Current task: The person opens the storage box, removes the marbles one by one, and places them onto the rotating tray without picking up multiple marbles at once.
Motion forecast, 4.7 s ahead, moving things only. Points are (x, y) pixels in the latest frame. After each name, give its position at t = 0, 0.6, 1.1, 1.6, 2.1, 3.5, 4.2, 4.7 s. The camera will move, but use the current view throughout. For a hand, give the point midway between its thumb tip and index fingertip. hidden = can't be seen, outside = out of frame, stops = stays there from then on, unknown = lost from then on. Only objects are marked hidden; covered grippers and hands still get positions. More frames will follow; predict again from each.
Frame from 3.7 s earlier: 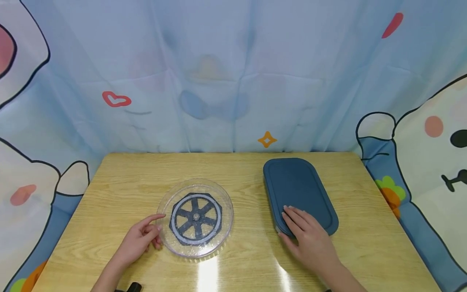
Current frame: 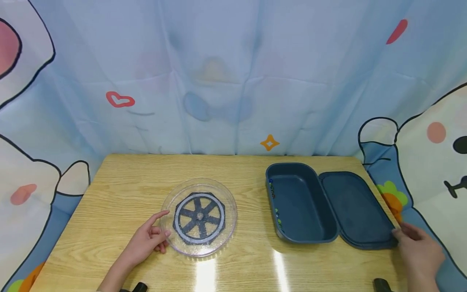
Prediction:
right hand: (412, 225) (377, 191) (328, 173) (303, 170) (288, 175) (284, 180) (290, 179) (292, 177)

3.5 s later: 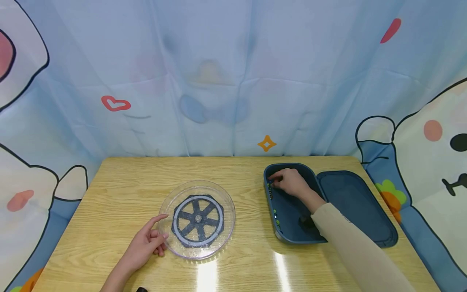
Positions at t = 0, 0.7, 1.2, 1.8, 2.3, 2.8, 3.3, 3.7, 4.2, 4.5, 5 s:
blue glass marble: (273, 182) (277, 182) (280, 178) (278, 176) (259, 177) (237, 189) (220, 198) (206, 206) (193, 204) (190, 203) (184, 221)
right hand: (283, 180) (288, 179) (290, 178) (288, 175) (271, 178) (248, 188) (231, 198) (218, 205) (206, 203) stops

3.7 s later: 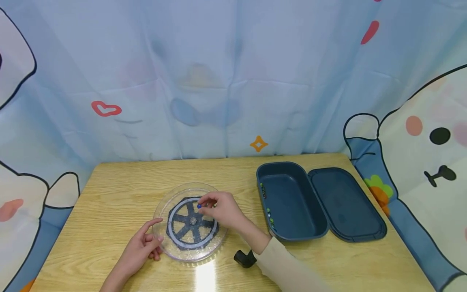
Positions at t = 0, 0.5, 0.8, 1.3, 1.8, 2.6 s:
blue glass marble: (199, 206) (186, 205) (184, 204) (178, 222) (171, 245) (171, 245)
right hand: (212, 205) (200, 205) (198, 205) (198, 203) (205, 190) (268, 170)

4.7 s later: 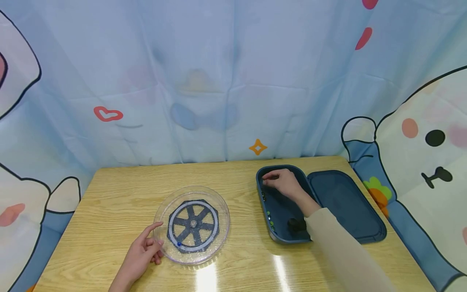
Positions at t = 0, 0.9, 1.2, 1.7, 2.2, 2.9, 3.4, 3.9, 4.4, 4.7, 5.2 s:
yellow-green glass marble: (264, 182) (254, 179) (234, 189) (205, 212) (200, 228) (195, 248) stops
right hand: (275, 179) (265, 178) (246, 189) (219, 212) (214, 228) (217, 222) (244, 188) (274, 170) (276, 179) (276, 182) (275, 183)

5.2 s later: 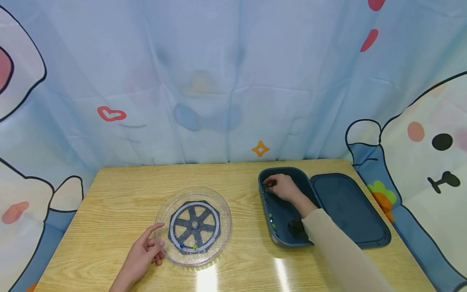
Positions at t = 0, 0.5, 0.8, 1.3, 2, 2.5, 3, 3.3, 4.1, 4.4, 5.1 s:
dark green glass marble: hidden (267, 189) (268, 187) (268, 183) (253, 183) (220, 208) (204, 230) (201, 235) (218, 219) stops
right hand: (277, 185) (278, 185) (279, 185) (280, 181) (264, 183) (233, 207) (217, 229) (214, 234) (212, 234) (218, 225) (270, 183)

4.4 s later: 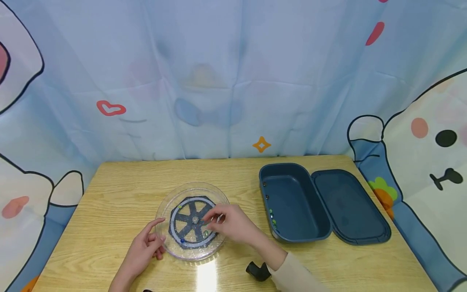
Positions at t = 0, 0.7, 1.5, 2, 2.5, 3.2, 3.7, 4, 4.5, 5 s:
orange-red glass marble: hidden hidden hidden hidden (265, 186) (267, 175) (249, 180) (231, 191) (210, 215) (198, 229)
right hand: (219, 221) (271, 180) (278, 178) (277, 182) (276, 183) (278, 175) (262, 180) (244, 191) (224, 214) (212, 230)

